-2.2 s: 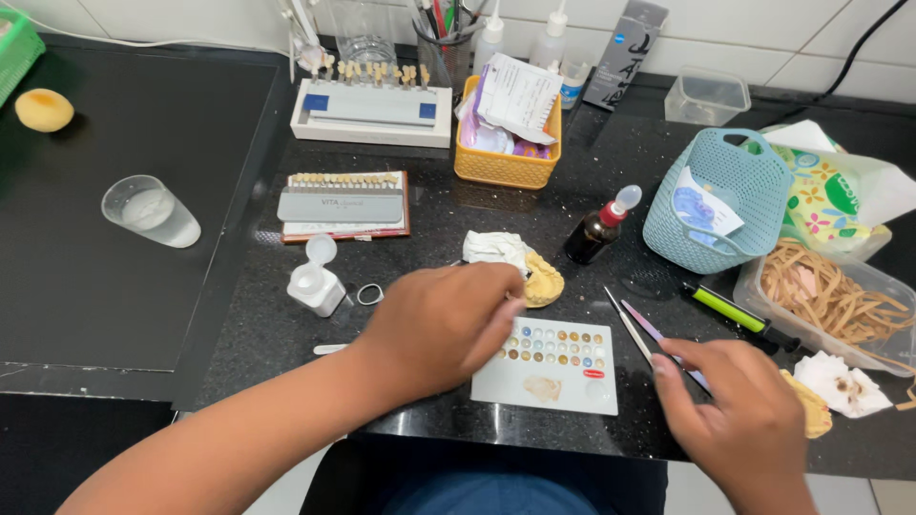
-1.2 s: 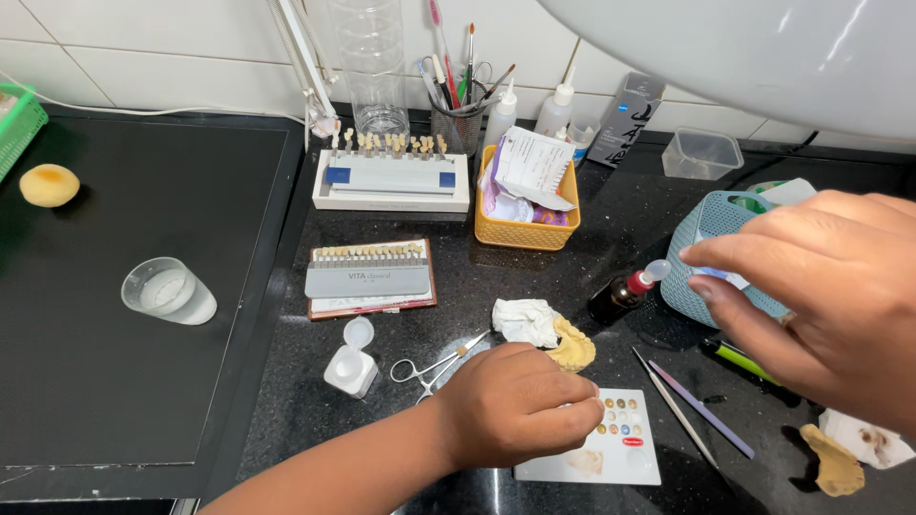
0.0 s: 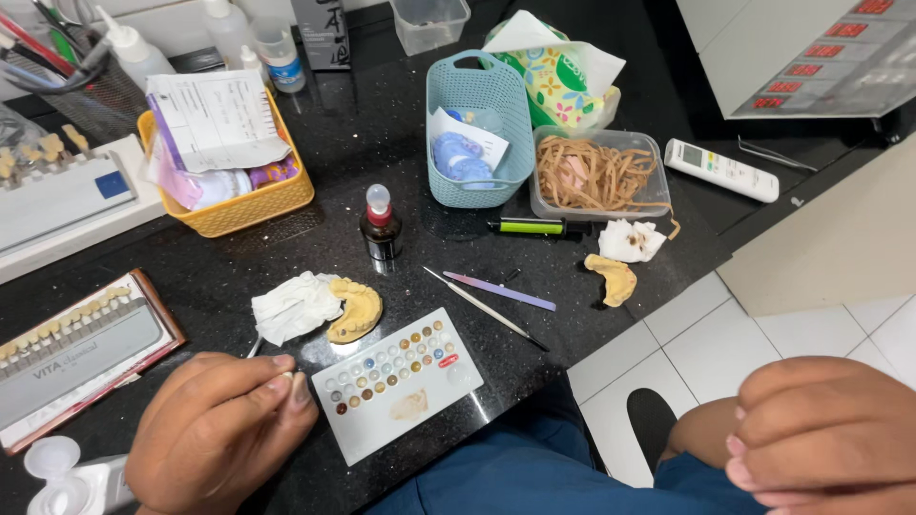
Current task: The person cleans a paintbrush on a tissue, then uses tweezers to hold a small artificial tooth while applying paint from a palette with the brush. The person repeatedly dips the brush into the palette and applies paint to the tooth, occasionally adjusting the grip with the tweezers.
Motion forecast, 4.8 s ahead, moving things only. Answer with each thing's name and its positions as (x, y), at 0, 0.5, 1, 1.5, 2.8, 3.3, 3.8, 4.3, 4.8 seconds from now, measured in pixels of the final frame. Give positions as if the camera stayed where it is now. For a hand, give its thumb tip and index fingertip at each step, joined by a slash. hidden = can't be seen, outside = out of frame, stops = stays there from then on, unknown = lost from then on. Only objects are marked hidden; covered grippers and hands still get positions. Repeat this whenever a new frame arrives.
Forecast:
small artificial tooth: (289, 376) (172, 374) outside (104, 373) hidden hidden hidden (328, 323) (336, 362)
metal locking tweezers: hidden hidden hidden hidden hidden hidden hidden (515, 390) (446, 365)
left hand: (314, 384)/(275, 377) (177, 390)/(145, 396) outside (123, 385)/(79, 396) (327, 373)/(293, 368) (327, 374)/(293, 373) (298, 308)/(289, 301) (324, 341)/(335, 309) (329, 372)/(339, 356)
right hand: (777, 492)/(787, 482) (624, 318)/(637, 296) (564, 238)/(545, 230) (480, 286)/(436, 264) outside unknown

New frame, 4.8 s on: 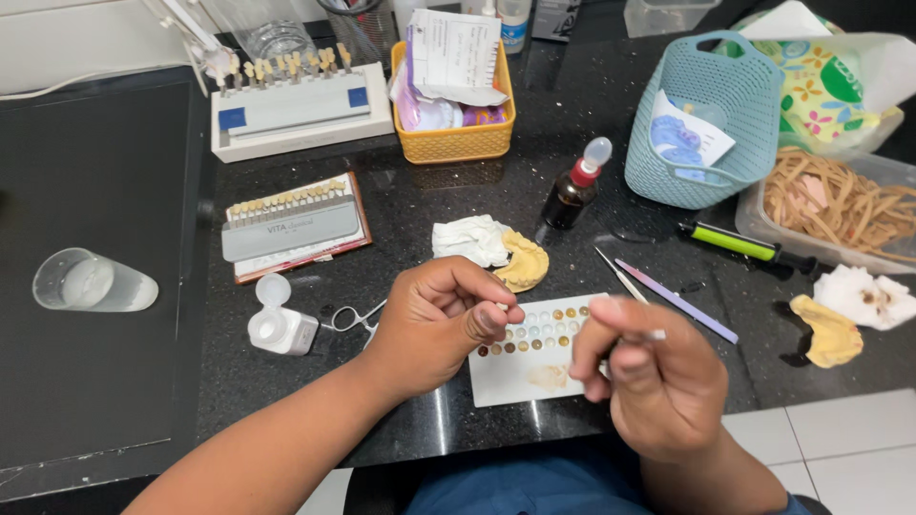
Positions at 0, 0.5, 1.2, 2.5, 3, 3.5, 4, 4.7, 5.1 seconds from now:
small artificial tooth: (502, 306) (532, 347) (532, 364) hidden (538, 352) (535, 352) (543, 358) (487, 321) (479, 328)
metal locking tweezers: (630, 343) (617, 361) (609, 342) (608, 371) (622, 389) (621, 385) (625, 358) (569, 370) (547, 346)
left hand: (496, 312)/(503, 303) (520, 356)/(529, 343) (532, 370)/(530, 355) (524, 349)/(533, 346) (529, 361)/(545, 345) (527, 357)/(536, 350) (533, 364)/(543, 356) (474, 325)/(487, 319) (470, 342)/(476, 319)
right hand: (624, 350)/(600, 302) (541, 350)/(557, 329) (545, 364)/(550, 342) (539, 351)/(547, 329) (544, 356)/(557, 338) (554, 356)/(557, 334) (556, 356)/(561, 333) (565, 383)/(552, 337) (556, 368)/(563, 329)

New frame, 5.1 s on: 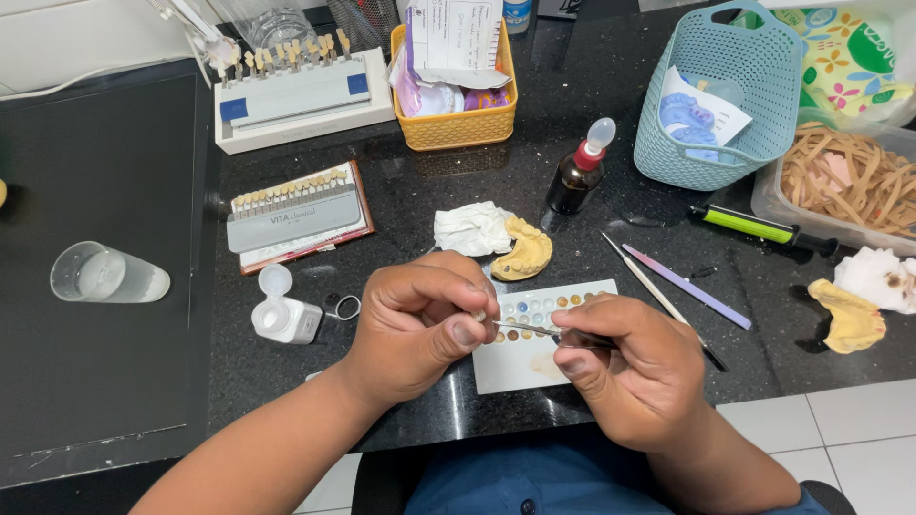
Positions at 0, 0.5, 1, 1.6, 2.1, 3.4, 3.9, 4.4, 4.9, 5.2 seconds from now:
small artificial tooth: (479, 316) (478, 323) (486, 334) hidden hidden hidden outside (604, 505) stops
left hand: (471, 330)/(477, 306) (473, 338)/(477, 312) (484, 351)/(478, 327) (509, 370)/(488, 349) (597, 476)/(582, 449) outside outside outside/(570, 511) outside outside
right hand: (559, 355)/(567, 317) (556, 349)/(564, 316) (552, 353)/(560, 317) (536, 345)/(536, 319) (574, 463)/(550, 431) (599, 503)/(609, 464) (595, 497)/(594, 455) (592, 504)/(592, 459) (583, 498)/(590, 461) (590, 507)/(593, 454)

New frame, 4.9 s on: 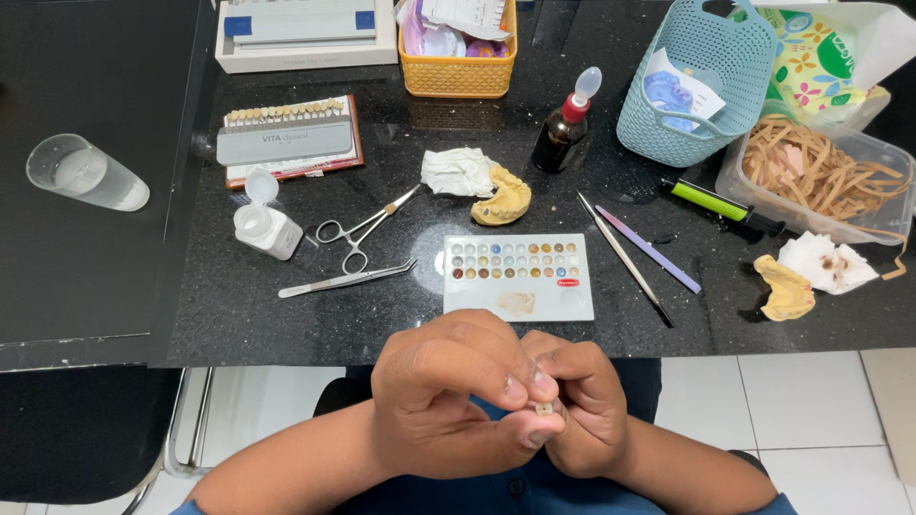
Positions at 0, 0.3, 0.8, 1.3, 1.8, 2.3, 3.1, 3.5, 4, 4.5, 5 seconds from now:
small artificial tooth: (544, 408) (544, 406) (542, 402) (537, 372) (526, 299) (521, 270) (513, 182) (528, 201) (520, 222) (536, 238) (560, 238)
metal locking tweezers: hidden hidden (554, 389) (552, 371) (536, 325) (517, 360) (494, 213) (501, 233) (502, 262) (517, 266) (522, 267)
left hand: (556, 430)/(515, 392) (556, 429)/(514, 397) (551, 420)/(509, 393) (542, 401)/(521, 347) (542, 349)/(541, 352) (505, 327)/(528, 351) (488, 213)/(527, 212) (491, 236)/(521, 228) (497, 267)/(516, 253) (505, 276)/(530, 265) (502, 272)/(536, 289)
right hand: (527, 412)/(537, 378) (532, 417)/(541, 369) (541, 405)/(548, 361) (544, 391)/(545, 359) (531, 388)/(544, 360) (558, 412)/(559, 382) (570, 221)/(577, 191) (544, 232)/(537, 194) (532, 249)/(522, 229) (538, 256)/(529, 247) (553, 250)/(540, 241)

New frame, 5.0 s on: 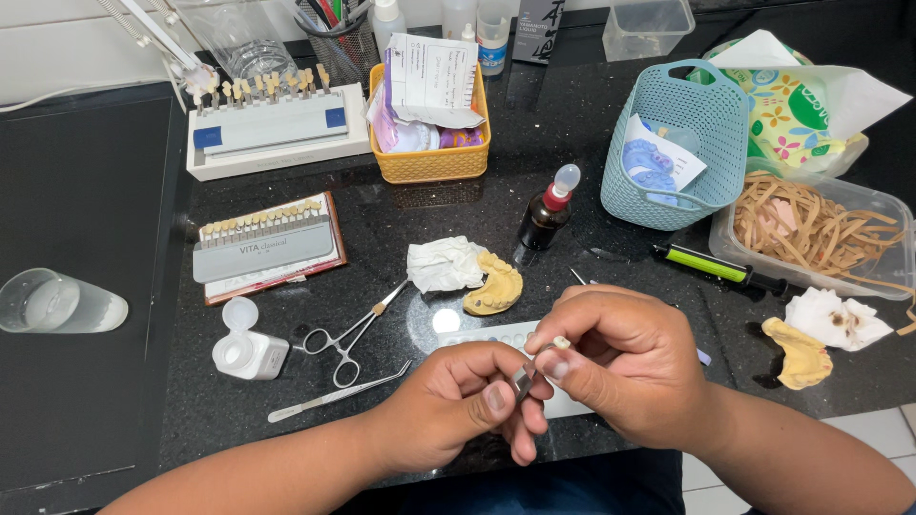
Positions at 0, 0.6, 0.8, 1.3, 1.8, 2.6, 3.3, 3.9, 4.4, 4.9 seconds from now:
small artificial tooth: (561, 342) (554, 395) (553, 396) (551, 376) (544, 348) (551, 338) (554, 328) (503, 293) (472, 295) (356, 204)
metal locking tweezers: (524, 378) (508, 387) (504, 390) (501, 388) (498, 382) (508, 380) (521, 377) (490, 372) (472, 362) (381, 270)
left hand: (504, 387)/(542, 392) (517, 397)/(512, 365) (517, 401)/(507, 364) (508, 400)/(498, 367) (511, 397)/(498, 374) (526, 406)/(521, 364) (519, 401)/(526, 400) (470, 367)/(508, 395) (452, 359)/(479, 388) (376, 279)/(396, 305)
right hand: (556, 362)/(540, 350) (544, 404)/(526, 384) (539, 403)/(523, 388) (535, 394)/(522, 378) (534, 374)/(516, 363) (540, 366)/(533, 350) (544, 356)/(547, 347) outside outside (675, 359)/(681, 339)

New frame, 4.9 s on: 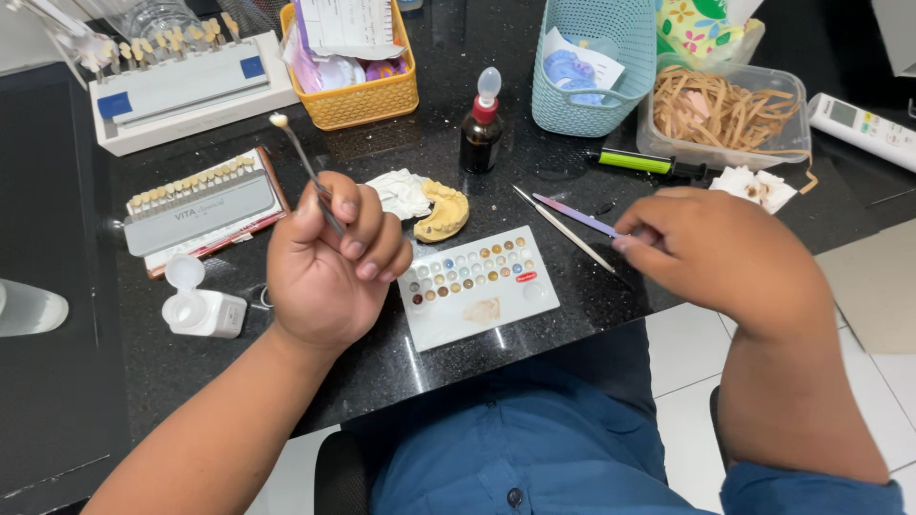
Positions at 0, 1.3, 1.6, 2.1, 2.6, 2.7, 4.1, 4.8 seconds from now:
small artificial tooth: (279, 120) (389, 187) (362, 169) (363, 174) (359, 173) (356, 172) (338, 170) (336, 173)
metal locking tweezers: (319, 189) (385, 242) (370, 229) (369, 230) (366, 231) (365, 232) (353, 231) (349, 233)
white paintbrush with black end: (572, 237) (568, 260) (569, 271) (531, 291) (524, 292) (529, 291) (485, 275) (547, 267)
left hand: (316, 198)/(341, 223) (370, 240)/(395, 266) (359, 232)/(382, 258) (356, 235)/(380, 259) (352, 235)/(377, 260) (349, 233)/(377, 259) (340, 233)/(366, 257) (338, 234)/(365, 261)
right hand: (614, 240)/(618, 224) (549, 256)/(549, 233) (517, 268)/(524, 251) (478, 292)/(478, 274) (475, 292)/(474, 276) (477, 288)/(479, 274) (472, 276)/(448, 247) (516, 266)/(507, 244)

